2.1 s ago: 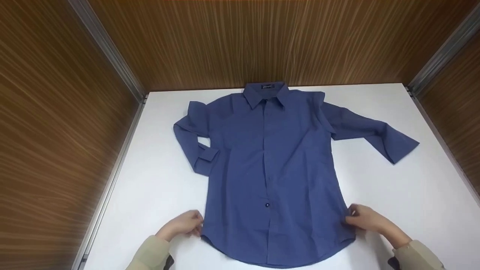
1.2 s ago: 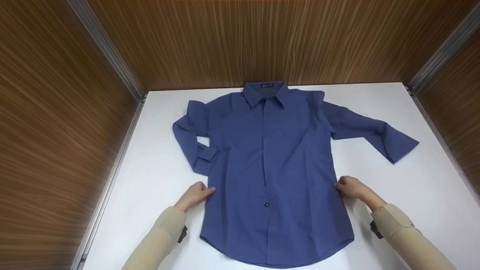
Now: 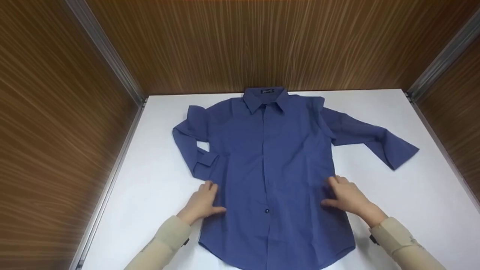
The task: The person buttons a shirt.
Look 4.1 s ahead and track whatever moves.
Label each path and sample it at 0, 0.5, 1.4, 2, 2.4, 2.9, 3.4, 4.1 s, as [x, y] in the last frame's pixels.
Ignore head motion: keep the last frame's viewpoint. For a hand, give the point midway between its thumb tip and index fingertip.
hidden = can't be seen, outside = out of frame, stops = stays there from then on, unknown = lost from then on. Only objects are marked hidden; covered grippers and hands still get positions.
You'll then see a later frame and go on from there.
left hand: [225, 197] [235, 210] [239, 202] [240, 200] [243, 185] [244, 161] stops
right hand: [327, 192] [313, 210] [310, 203] [308, 202] [303, 187] [296, 158] stops

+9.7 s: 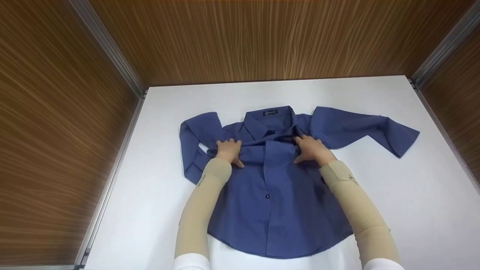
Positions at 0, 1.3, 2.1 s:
left hand: [246, 152] [271, 129] [277, 124]
right hand: [297, 148] [294, 123] [285, 125]

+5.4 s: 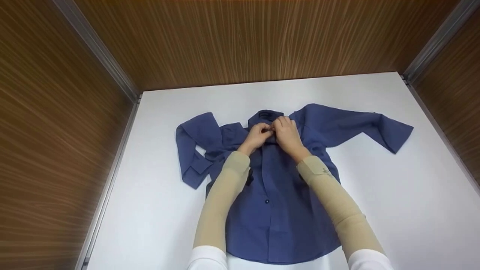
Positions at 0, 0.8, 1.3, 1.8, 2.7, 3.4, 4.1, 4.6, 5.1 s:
left hand: [276, 130] [275, 131] [276, 133] [275, 135] [260, 143] [266, 142] [268, 139] [276, 138] [275, 140]

